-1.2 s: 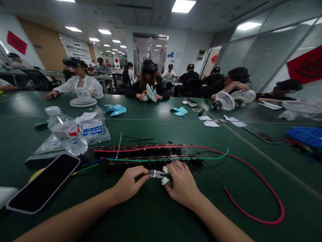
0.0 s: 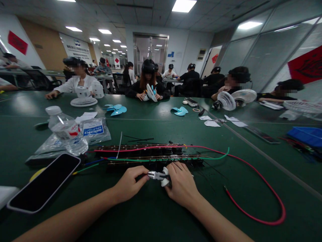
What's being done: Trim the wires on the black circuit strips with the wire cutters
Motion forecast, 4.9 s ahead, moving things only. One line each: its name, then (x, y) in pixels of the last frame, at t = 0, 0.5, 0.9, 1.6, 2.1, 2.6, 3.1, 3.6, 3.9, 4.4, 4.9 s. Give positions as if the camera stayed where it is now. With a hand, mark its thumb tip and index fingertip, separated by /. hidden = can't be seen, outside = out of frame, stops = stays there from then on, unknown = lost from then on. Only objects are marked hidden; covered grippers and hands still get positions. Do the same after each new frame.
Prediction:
wire cutters with white and gray handles: (164, 177) (163, 178) (163, 178) (163, 178) (163, 179) (163, 178) (163, 178) (163, 178) (168, 174) (170, 178) (173, 181)
left hand: (148, 176)/(151, 177) (149, 177)/(152, 178) (149, 177)/(152, 177) (149, 176)/(152, 178) (149, 178)/(153, 180) (149, 177)/(152, 179) (149, 177)/(153, 179) (150, 177)/(153, 179) (148, 176)/(152, 172) (140, 165)/(146, 160) (151, 200)/(163, 191)
right hand: (166, 180)/(166, 173) (168, 182)/(168, 176) (169, 182)/(169, 177) (167, 182)/(167, 175) (167, 184)/(166, 176) (167, 184)/(166, 177) (167, 184)/(165, 173) (167, 184)/(166, 177) (170, 181)/(165, 167) (175, 188)/(170, 182) (177, 193)/(172, 187)

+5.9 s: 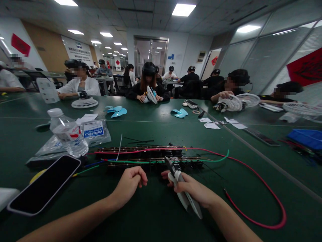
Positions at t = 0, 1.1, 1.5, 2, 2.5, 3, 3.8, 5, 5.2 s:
wire cutters with white and gray handles: (178, 179) (165, 199) (156, 199) (152, 196) (150, 196) (152, 196) stops
left hand: (140, 178)/(146, 178) (147, 175)/(149, 172) (147, 174)/(148, 176) stops
right hand: (176, 189)/(165, 177) (167, 215)/(153, 213) (158, 218)/(143, 211) (156, 214)/(136, 207) (152, 212)/(136, 210) (154, 213)/(140, 213) (154, 212)/(143, 217) (161, 207)/(147, 215) (159, 203)/(147, 215)

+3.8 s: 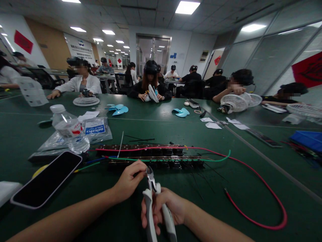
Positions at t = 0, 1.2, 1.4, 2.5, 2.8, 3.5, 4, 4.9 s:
right hand: (155, 209)/(143, 214) (161, 204)/(148, 212) (160, 200)/(148, 212) (157, 203)/(147, 216) (158, 203)/(146, 213) (158, 201)/(138, 206) (157, 202)/(137, 204) (156, 201)/(142, 208)

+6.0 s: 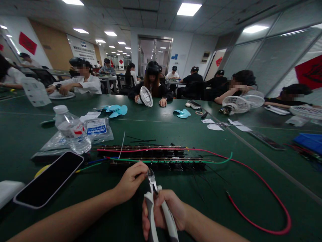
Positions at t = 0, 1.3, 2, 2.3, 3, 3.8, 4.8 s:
right hand: (158, 201)/(145, 215) (158, 202)/(147, 214) (158, 203)/(143, 205) (157, 202)/(145, 205) (158, 203)/(144, 213) (156, 202)/(147, 213) (158, 202)/(142, 211)

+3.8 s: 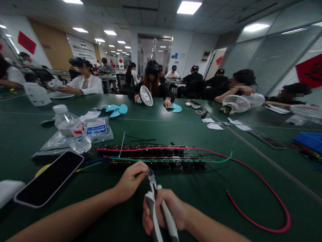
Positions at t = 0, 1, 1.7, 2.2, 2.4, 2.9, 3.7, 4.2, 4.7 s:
right hand: (157, 201)/(147, 212) (158, 201)/(143, 210) (157, 201)/(142, 210) (157, 199)/(146, 209) (158, 199)/(144, 209) (158, 200)/(137, 209) (158, 199)/(138, 211) (157, 199)/(142, 217) (157, 200)/(145, 213)

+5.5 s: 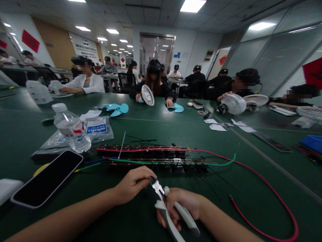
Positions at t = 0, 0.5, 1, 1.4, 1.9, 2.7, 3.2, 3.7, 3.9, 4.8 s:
wire cutters with white and gray handles: (165, 201) (161, 198) (157, 198) (158, 192) (159, 192) (159, 191) (158, 192) (163, 194) (167, 196) (168, 194)
left hand: (150, 180)/(155, 183) (149, 177)/(148, 183) (146, 174)/(145, 179) (144, 172)/(146, 178) (145, 173)/(146, 178) (146, 174)/(145, 178) (145, 175)/(145, 179) (149, 173)/(149, 182) (151, 179)/(150, 187) (147, 175)/(151, 173)
right hand: (168, 205)/(163, 216) (163, 203)/(158, 220) (160, 203)/(156, 218) (161, 197)/(158, 212) (161, 197)/(160, 210) (160, 196)/(159, 210) (159, 197)/(161, 208) (164, 198)/(167, 208) (168, 198)/(172, 209) (171, 197)/(176, 200)

